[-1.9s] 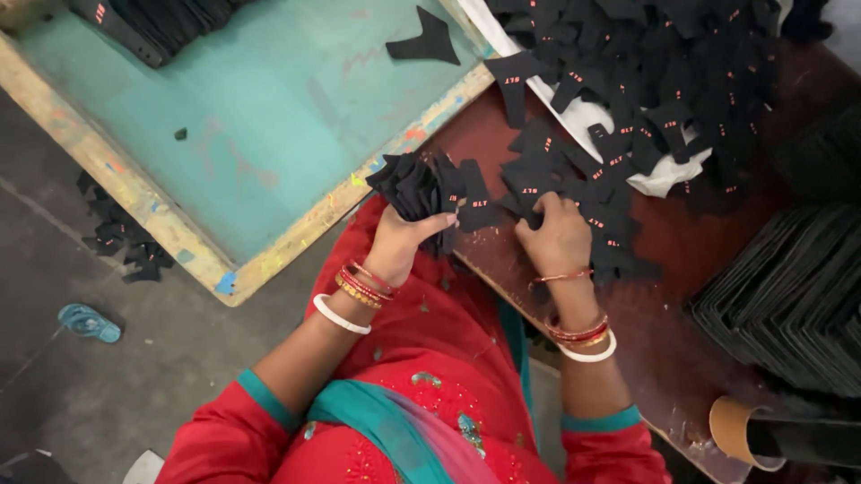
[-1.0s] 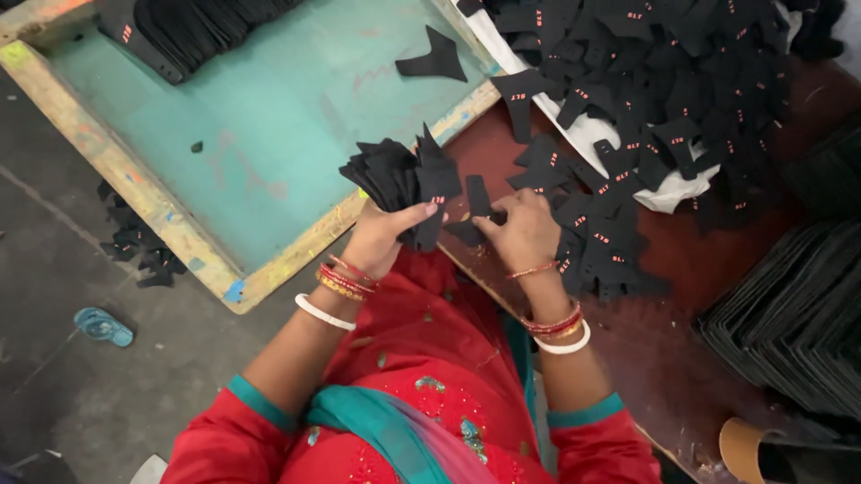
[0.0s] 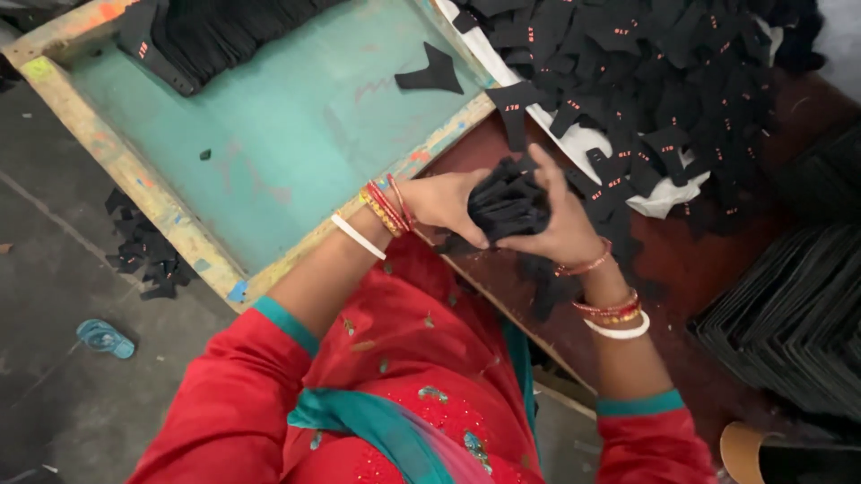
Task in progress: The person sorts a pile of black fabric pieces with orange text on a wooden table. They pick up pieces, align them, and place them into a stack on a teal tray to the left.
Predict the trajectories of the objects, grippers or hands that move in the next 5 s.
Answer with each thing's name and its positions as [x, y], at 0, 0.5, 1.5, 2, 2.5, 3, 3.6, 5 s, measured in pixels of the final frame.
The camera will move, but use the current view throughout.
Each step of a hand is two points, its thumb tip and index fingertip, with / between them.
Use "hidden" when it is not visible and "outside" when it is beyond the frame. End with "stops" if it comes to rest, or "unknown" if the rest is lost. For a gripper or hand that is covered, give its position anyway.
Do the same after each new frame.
left hand: [479, 250]/[501, 200] [486, 236]/[491, 148] [519, 246]/[523, 124] [461, 201]/[463, 191] [486, 236]/[487, 228] [494, 232]/[479, 146] [495, 233]/[495, 153] [493, 281]/[492, 186]
right hand: [501, 250]/[530, 150] [495, 235]/[515, 155] [495, 229]/[528, 151] [492, 236]/[531, 149] [504, 216]/[540, 141] [492, 232]/[526, 149] [482, 239]/[525, 150] [517, 228]/[510, 220]

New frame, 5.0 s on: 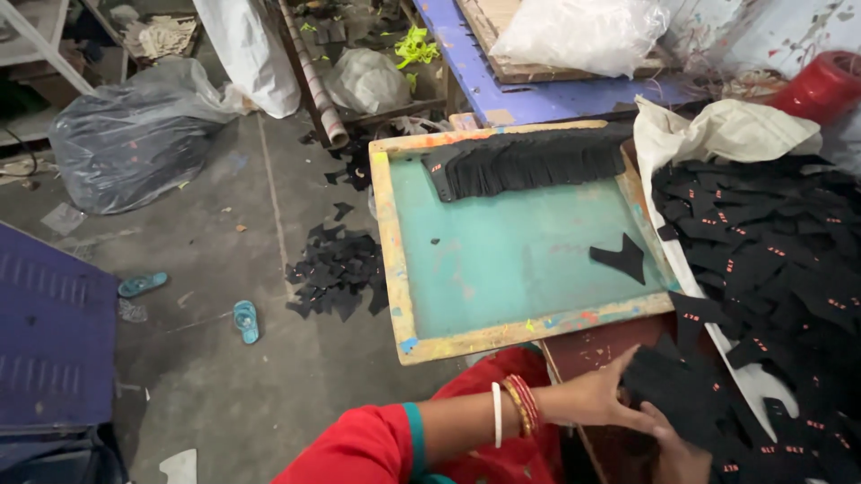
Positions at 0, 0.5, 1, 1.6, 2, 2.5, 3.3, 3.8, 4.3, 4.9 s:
thick stack of black fabric pieces: [662, 386] [647, 395] [655, 389] [670, 396] [497, 214] [440, 164] [434, 171] [427, 188] stops
black fabric piece with orange text: [623, 258] [623, 258] [623, 258] [623, 258] [623, 258] [623, 258] [623, 258] [623, 258] [638, 262] [589, 358]
black fabric piece with orange text: [693, 313] [693, 313] [693, 313] [693, 313] [693, 313] [693, 313] [693, 313] [693, 313] [693, 313] [717, 321]
left hand: [656, 452]/[666, 369] [635, 442]/[649, 341] [640, 439]/[640, 354] [640, 437]/[632, 355] [482, 248]/[488, 184] [424, 185]/[439, 145] [446, 174]/[431, 119] [447, 174]/[417, 118] [620, 371]/[628, 327] [607, 374]/[603, 375]
right hand: [655, 422]/[651, 409] [619, 417]/[635, 388] [635, 450]/[662, 412] [630, 412]/[635, 382] [466, 245]/[478, 211] [415, 183]/[451, 176] [473, 210]/[452, 211] [577, 266]/[569, 257] [636, 270]/[663, 274] [689, 339]/[717, 338]

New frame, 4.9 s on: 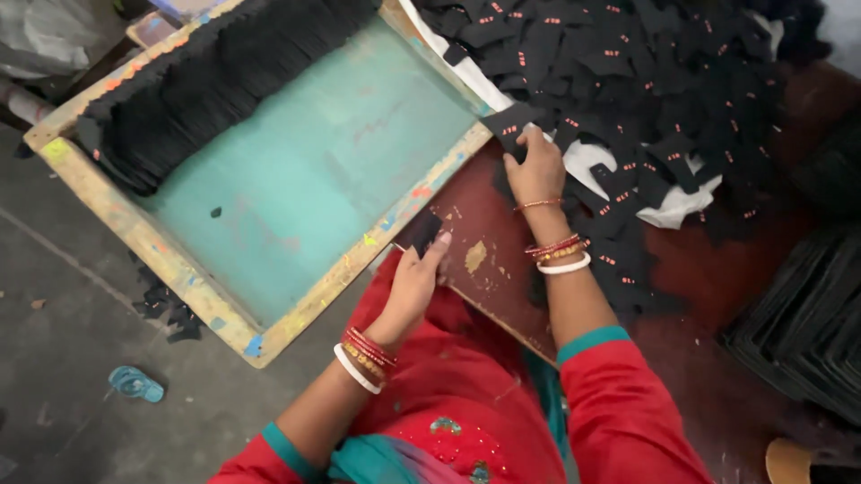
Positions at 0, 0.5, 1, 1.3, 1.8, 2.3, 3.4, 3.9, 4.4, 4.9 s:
small bunch of black fabric pieces: hidden [431, 238] [438, 246] [472, 249] [441, 238] [437, 230] [435, 223] [440, 232] [464, 262] [468, 258]
black fabric piece with orange text: hidden hidden [550, 234] [529, 227] hidden hidden hidden hidden hidden hidden
left hand: [441, 240]/[442, 241] [445, 249]/[450, 260] [462, 257]/[470, 262] [492, 255]/[493, 269] [456, 251]/[456, 264] [454, 241]/[453, 254] [458, 237]/[455, 248] [461, 245]/[465, 250] [490, 272]/[488, 276] [490, 268]/[490, 276]
right hand: [498, 160]/[518, 145] [532, 199]/[526, 179] [528, 257]/[535, 237] [526, 264]/[532, 239] [588, 227]/[618, 215] [612, 207]/[623, 199] [546, 211]/[545, 187] [535, 283]/[554, 272] [555, 277]/[574, 266] [497, 290]/[508, 276]

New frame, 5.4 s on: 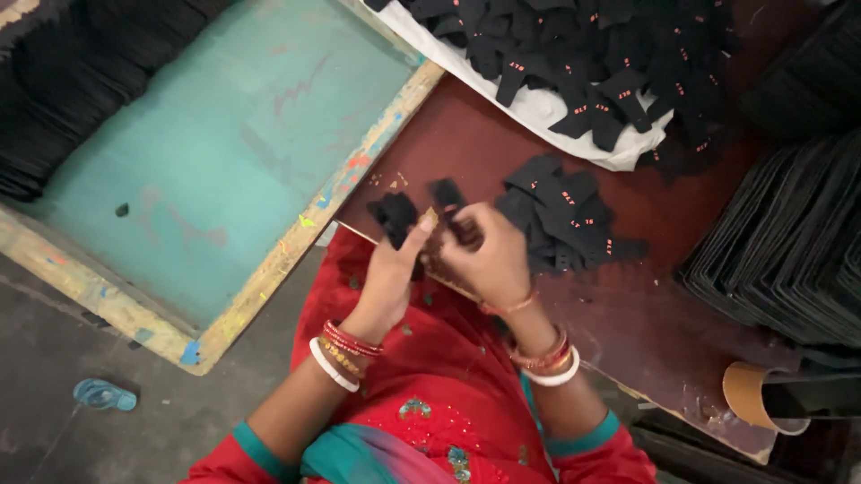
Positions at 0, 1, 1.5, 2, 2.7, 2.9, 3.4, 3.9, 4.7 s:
small bunch of black fabric pieces: [397, 219] [427, 210] [435, 214] [394, 200] [398, 204] [417, 239] [408, 208] [429, 212] [448, 217]
left hand: [424, 220]/[424, 226] [448, 221]/[452, 217] [463, 224]/[461, 228] [436, 220]/[432, 215] [426, 240]/[418, 229] [440, 285]/[433, 246] [436, 236]/[433, 233] [456, 239]/[447, 237] [474, 243]/[474, 236]
right hand: [447, 234]/[465, 218] [490, 234]/[490, 213] [492, 226]/[492, 210] [474, 251]/[481, 234] [477, 269]/[487, 235] [465, 283]/[476, 262] [546, 182]/[567, 169] [573, 264]/[595, 254] [524, 231]/[522, 208]

